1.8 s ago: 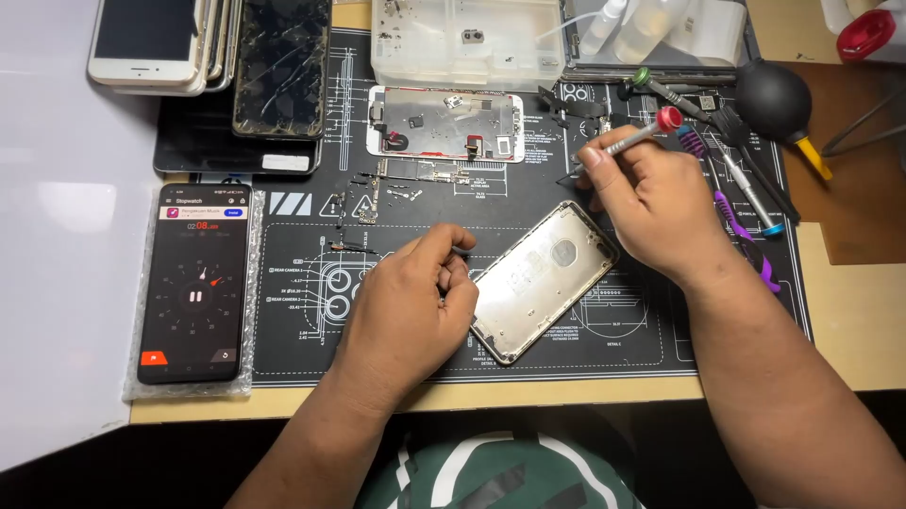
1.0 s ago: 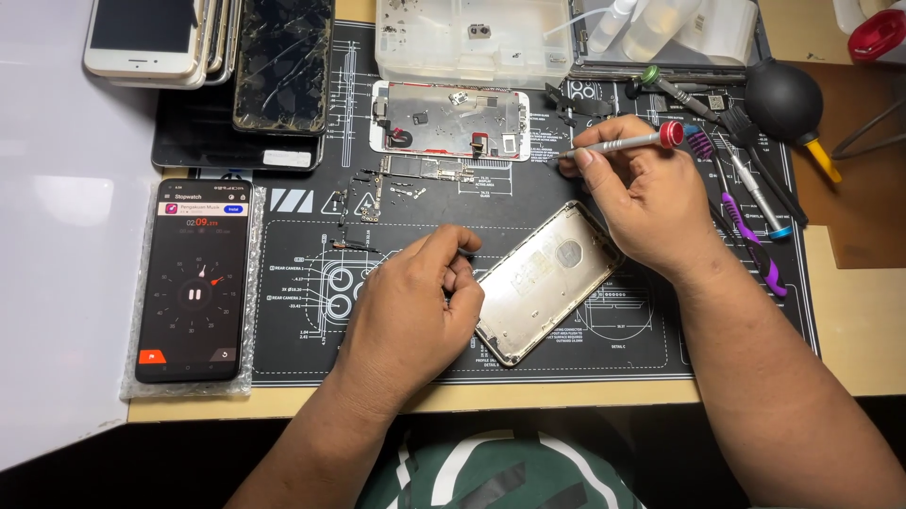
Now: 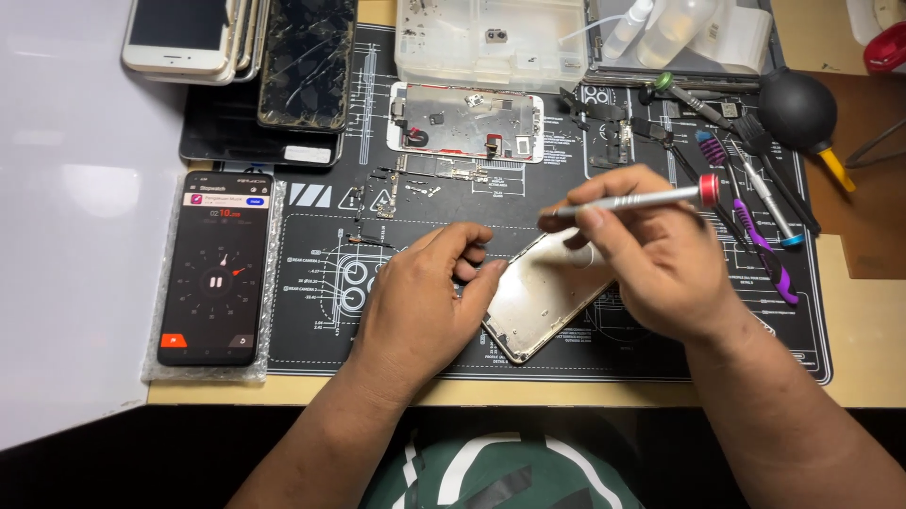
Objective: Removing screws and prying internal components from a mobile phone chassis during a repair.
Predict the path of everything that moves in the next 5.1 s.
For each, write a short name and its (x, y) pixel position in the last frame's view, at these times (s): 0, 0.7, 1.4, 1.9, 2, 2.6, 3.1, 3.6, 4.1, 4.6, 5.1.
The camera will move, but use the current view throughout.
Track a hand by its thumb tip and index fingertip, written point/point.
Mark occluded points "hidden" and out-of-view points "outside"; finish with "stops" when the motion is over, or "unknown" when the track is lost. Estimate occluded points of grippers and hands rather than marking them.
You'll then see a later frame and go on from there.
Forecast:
silver screwdriver with red cap: (636, 201) (586, 243) (587, 246) (615, 293) (612, 307) (551, 328) stops
left hand: (496, 269)/(490, 241) (496, 272)/(493, 273) (498, 276)/(491, 271) (473, 268)/(482, 276) (474, 270)/(477, 280) (477, 283)/(482, 280) (476, 284)/(481, 278) (477, 287)/(482, 280) (471, 290)/(486, 269) stops
right hand: (587, 217)/(573, 204) (552, 261)/(531, 253) (555, 261)/(535, 251) (600, 320)/(580, 278) (614, 324)/(580, 281) (566, 355)/(560, 328) (553, 347)/(551, 325) (551, 344)/(548, 325) (540, 340)/(539, 319) (542, 351)/(551, 331) (551, 338)/(552, 335)

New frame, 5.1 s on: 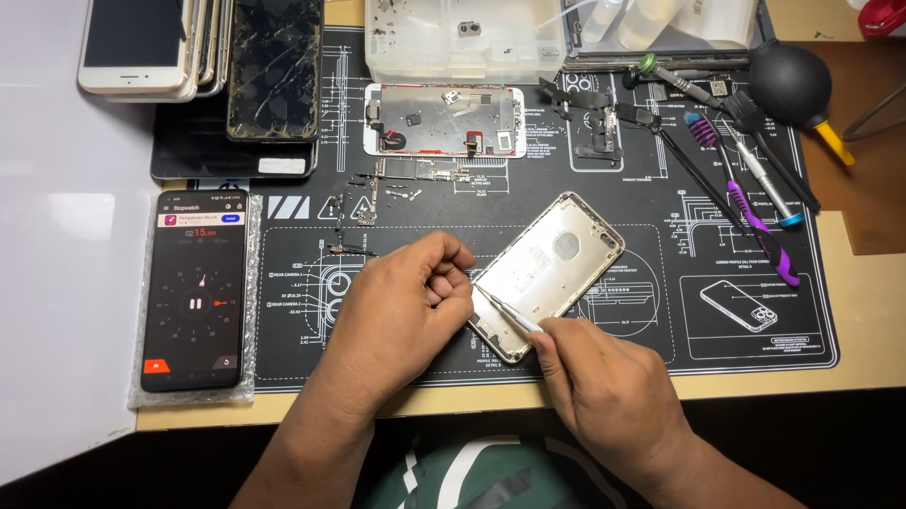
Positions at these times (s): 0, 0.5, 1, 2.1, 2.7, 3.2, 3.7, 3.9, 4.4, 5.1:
silver screwdriver with red cap: (532, 328) (531, 329) (531, 331) (685, 217) hidden hidden (647, 219) stops
silver phone chassis: (539, 277) (539, 277) (540, 278) (545, 288) (543, 292) (545, 292) (537, 293) (519, 302) (523, 307) (510, 306)
black tweezers: (694, 173) (694, 173) (694, 173) (694, 173) (694, 173) (694, 173) (694, 173) (694, 173) (694, 173) (581, 91)
left hand: (455, 291)/(469, 276) (456, 291)/(468, 276) (457, 291)/(471, 276) (486, 279)/(488, 268) (492, 288)/(490, 272) (506, 296)/(490, 275) (514, 352)/(505, 256) (489, 348)/(485, 256) (488, 359)/(469, 264) (483, 360)/(464, 277)
right hand: (539, 339)/(541, 336) (530, 339)/(544, 331) (528, 337)/(535, 325) (682, 225)/(682, 197) (569, 387)/(548, 377) (568, 390)/(551, 378) (648, 229)/(640, 211) (647, 234)/(639, 215) (703, 193)/(706, 181) (577, 169)/(587, 132)

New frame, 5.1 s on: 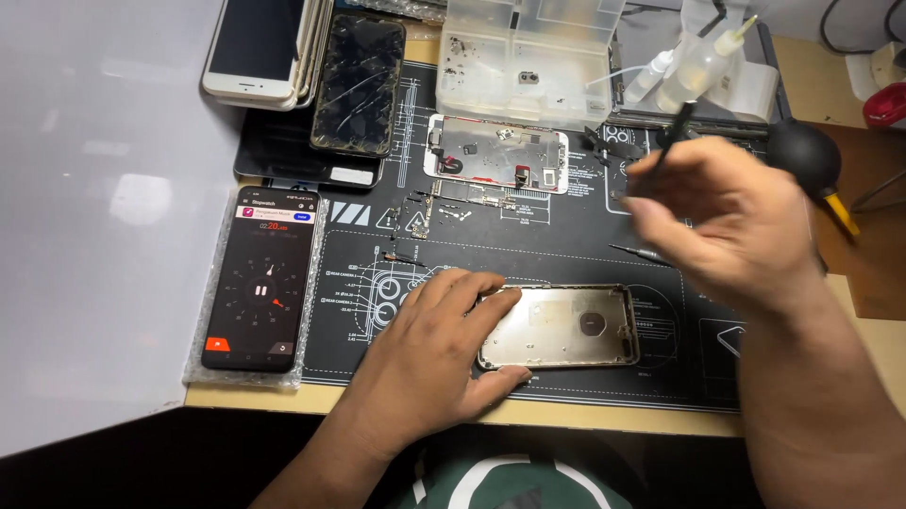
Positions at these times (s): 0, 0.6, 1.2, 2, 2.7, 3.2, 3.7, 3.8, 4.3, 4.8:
black tweezers: (668, 146) (505, 195) (497, 201) (610, 275) (624, 264) (624, 265) (609, 286) (595, 302) (581, 298) (579, 295)
tiny metal bracket: (449, 213) (449, 213) (449, 213) (535, 255) (536, 253) (539, 254) (541, 252) (541, 252) (541, 251) (539, 245)
left hand: (524, 373)/(514, 294) (521, 371)/(512, 297) (522, 371)/(510, 297) (498, 294)/(485, 233) (494, 270)/(504, 255) (491, 267)/(501, 255) (491, 266)/(501, 252) (492, 266)/(501, 255) (522, 281)/(529, 263) (524, 277)/(529, 261)
right hand: (629, 209)/(641, 179) (495, 207)/(496, 196) (487, 214)/(489, 205) (584, 289)/(582, 271) (591, 265)/(585, 259) (589, 267)/(586, 260) (577, 279)/(571, 278) (579, 298)/(573, 296) (579, 306)/(563, 300) (569, 311)/(557, 296)

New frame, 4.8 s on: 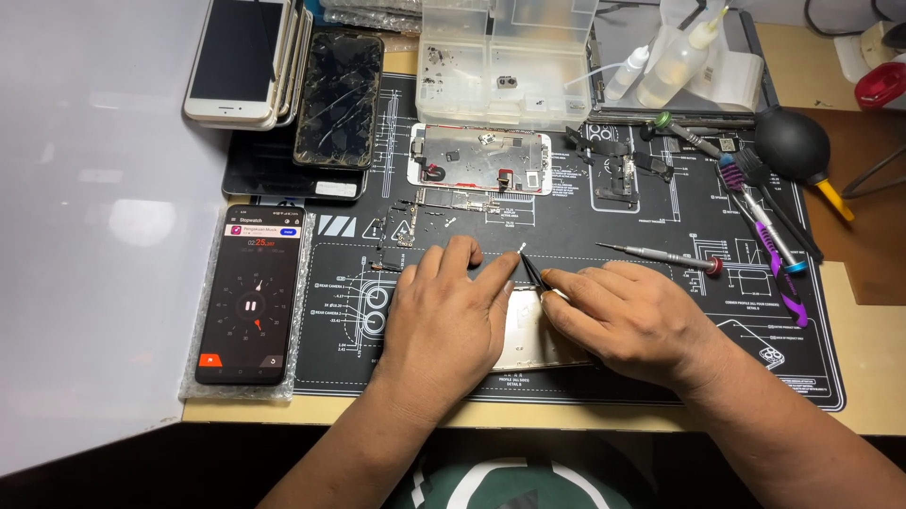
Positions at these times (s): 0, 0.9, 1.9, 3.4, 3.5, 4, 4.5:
black tweezers: (552, 297) (561, 300) (597, 324) (630, 306) (624, 312) (606, 311) (607, 309)
tiny metal bracket: (521, 247) (520, 251) (527, 302) (558, 287) (555, 294) (545, 293) hidden
left hand: (506, 281)/(513, 264) (512, 284)/(509, 259) (468, 303)/(490, 260) (551, 351)/(543, 265) (535, 331)/(540, 259) (498, 309)/(526, 242) (515, 299)/(568, 236)
right hand: (552, 312)/(541, 297) (566, 291)/(560, 297) (559, 334)/(577, 322) (601, 307)/(615, 306) (586, 314)/(600, 311) (584, 311)/(588, 307) (582, 310)/(584, 303)

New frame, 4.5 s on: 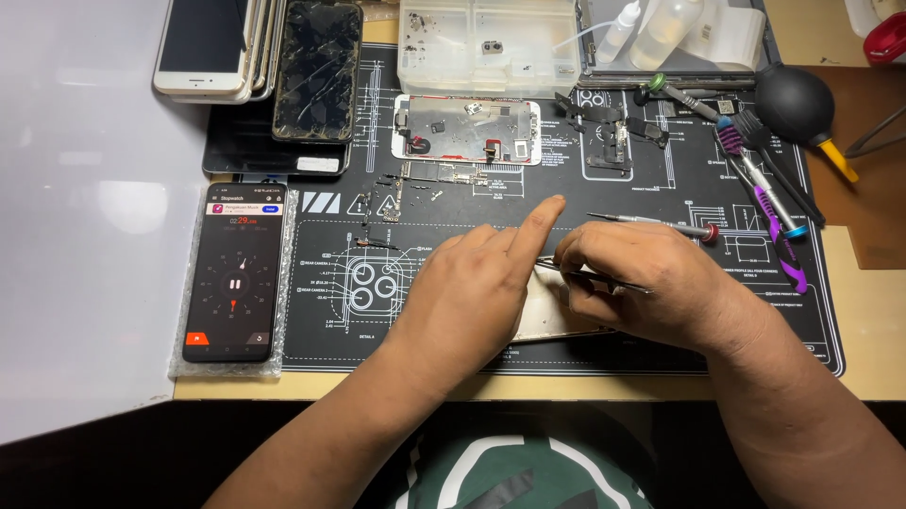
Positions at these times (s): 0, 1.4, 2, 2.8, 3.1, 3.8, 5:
silver screwdriver with red cap: (654, 223) (654, 223) (654, 223) (654, 223) (654, 223) (540, 202) (453, 210)
silver phone chassis: (539, 301) (543, 300) (542, 299) (510, 330) (509, 331) (502, 333) (500, 334)
black tweezers: (595, 277) (613, 274) (623, 267) (696, 166) (680, 181) hidden (693, 189)
left hand: (502, 271)/(554, 204) (515, 263)/(552, 216) (517, 259)/(550, 219) (476, 300)/(489, 272) (475, 304)/(486, 283) (471, 296)/(478, 287) (467, 305)/(466, 310)
right hand: (570, 280)/(571, 272) (576, 279)/(583, 270) (600, 268)/(595, 264) (710, 223)/(697, 192) (701, 214)/(699, 205) (535, 215)/(537, 195) (476, 213)/(468, 204)

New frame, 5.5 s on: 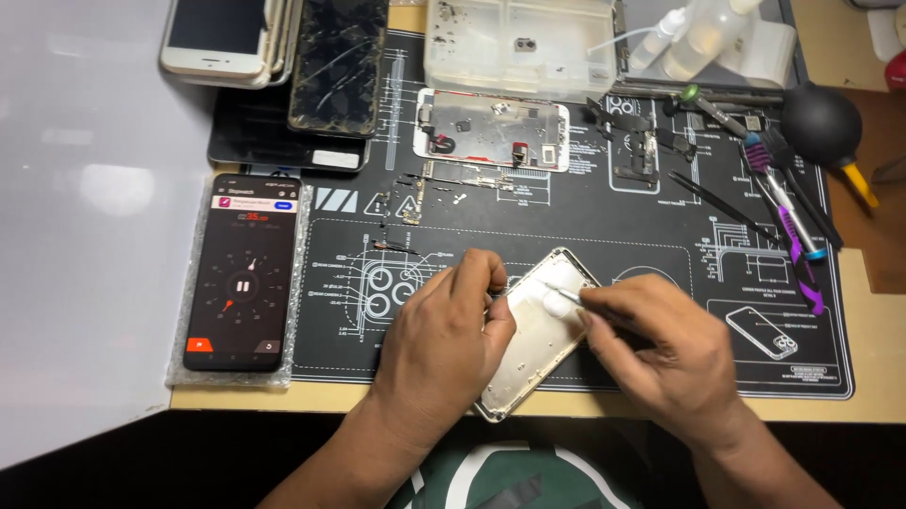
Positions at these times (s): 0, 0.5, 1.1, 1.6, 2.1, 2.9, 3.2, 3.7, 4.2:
silver screwdriver with red cap: (597, 307) (580, 320) (581, 321) (585, 322) (579, 322) (579, 319) (581, 321) (580, 321) (567, 329)
right hand: (584, 319)/(583, 295) (579, 330)/(574, 311) (576, 327)/(572, 311) (583, 327)/(578, 314) (577, 329)/(575, 314) (579, 326)/(573, 312) (577, 327)/(575, 314) (575, 327)/(574, 314) (568, 334)/(570, 314)

